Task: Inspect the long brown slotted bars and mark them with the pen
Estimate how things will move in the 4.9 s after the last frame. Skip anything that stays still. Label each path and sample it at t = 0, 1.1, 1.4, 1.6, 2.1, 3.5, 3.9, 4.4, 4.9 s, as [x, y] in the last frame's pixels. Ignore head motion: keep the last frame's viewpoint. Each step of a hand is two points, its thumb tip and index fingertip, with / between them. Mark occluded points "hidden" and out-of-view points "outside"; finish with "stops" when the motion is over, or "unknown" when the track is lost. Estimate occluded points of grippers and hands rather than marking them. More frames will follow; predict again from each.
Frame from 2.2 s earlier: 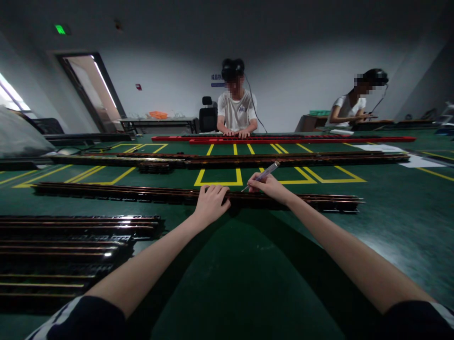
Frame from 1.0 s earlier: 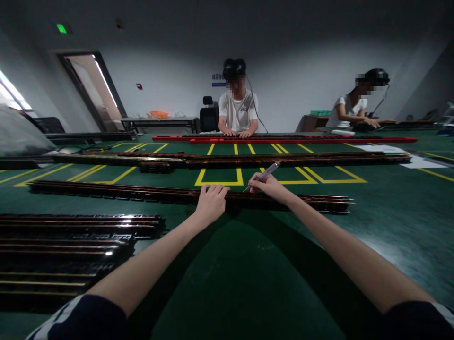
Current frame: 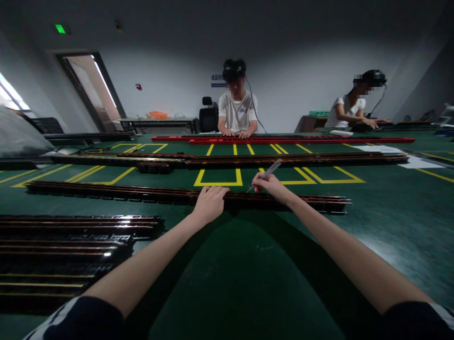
long brown slotted bar bundle: [187, 197] [187, 198] [187, 198] [185, 197] [181, 196] [175, 196] stops
left hand: [220, 197]/[229, 191] [234, 201]/[227, 193] [233, 200]/[228, 192] [231, 199]/[229, 192] [227, 197]/[229, 191] [221, 197]/[229, 191] [221, 197]/[230, 191] [223, 198]/[229, 191] [232, 200]/[229, 192]

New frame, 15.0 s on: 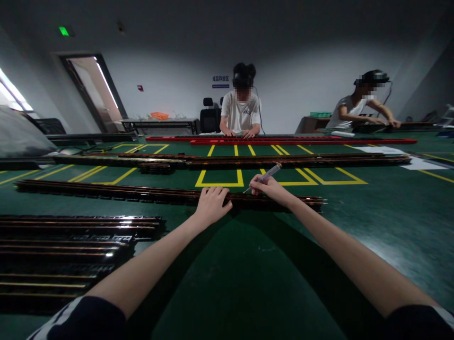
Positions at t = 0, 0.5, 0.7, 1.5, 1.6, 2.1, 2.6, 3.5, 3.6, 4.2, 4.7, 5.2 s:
long brown slotted bar bundle: [170, 196] [170, 197] [170, 197] [171, 197] [171, 196] [169, 196] [162, 196] [160, 195] [160, 195] [160, 196] [157, 196] [155, 195]
left hand: [231, 199]/[229, 193] [230, 200]/[229, 193] [230, 200]/[229, 193] [230, 200]/[229, 193] [231, 200]/[229, 193] [229, 199]/[230, 193] [221, 197]/[229, 191] [234, 202]/[229, 192] [235, 202]/[229, 192] [234, 201]/[228, 193] [233, 200]/[229, 193] [230, 199]/[229, 192]

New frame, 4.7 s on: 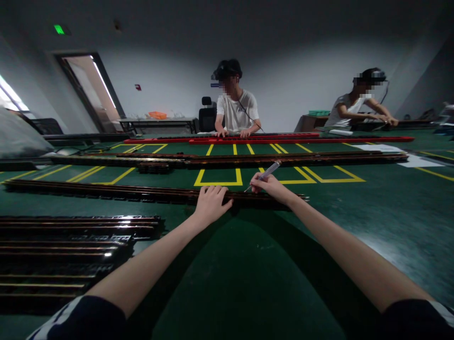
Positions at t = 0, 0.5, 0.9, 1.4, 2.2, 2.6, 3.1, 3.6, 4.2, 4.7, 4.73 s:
long brown slotted bar bundle: [156, 195] [154, 195] [151, 194] [148, 194] [148, 194] [148, 194] [147, 194] [143, 194] [139, 194] stops
left hand: [232, 199]/[228, 192] [229, 197]/[228, 191] [225, 196]/[228, 190] [221, 196]/[229, 190] [234, 201]/[229, 191] [234, 200]/[228, 192] [233, 200]/[229, 191] [228, 198]/[228, 191] [224, 196]/[228, 190] stops

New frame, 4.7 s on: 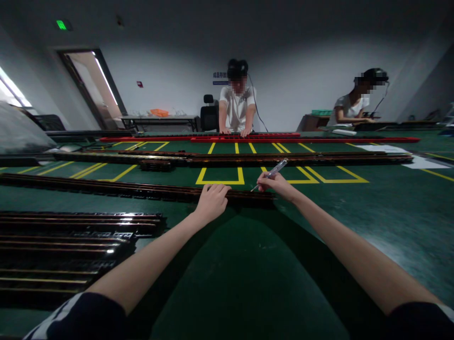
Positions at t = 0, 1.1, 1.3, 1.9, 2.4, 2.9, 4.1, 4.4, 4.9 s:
long brown slotted bar bundle: [140, 191] [140, 191] [140, 191] [139, 191] [140, 191] [140, 191] [127, 195] [120, 199] [61, 202]
gray marking pen: [271, 174] [270, 173] [270, 173] [271, 173] [279, 171] [281, 171] [272, 206] [260, 207] [218, 210]
left hand: [225, 196]/[231, 190] [237, 200]/[227, 192] [237, 200]/[228, 191] [235, 199]/[227, 190] [236, 199]/[227, 189] [236, 199]/[227, 189] [238, 201]/[228, 190] [227, 202]/[219, 192] [180, 207]/[179, 199]
right hand: [255, 181]/[259, 184] [254, 181]/[258, 184] [254, 181]/[258, 184] [255, 180]/[259, 183] [266, 179]/[269, 182] [268, 178]/[272, 181] [264, 202]/[265, 204] [253, 203]/[254, 205] [210, 207]/[213, 208]

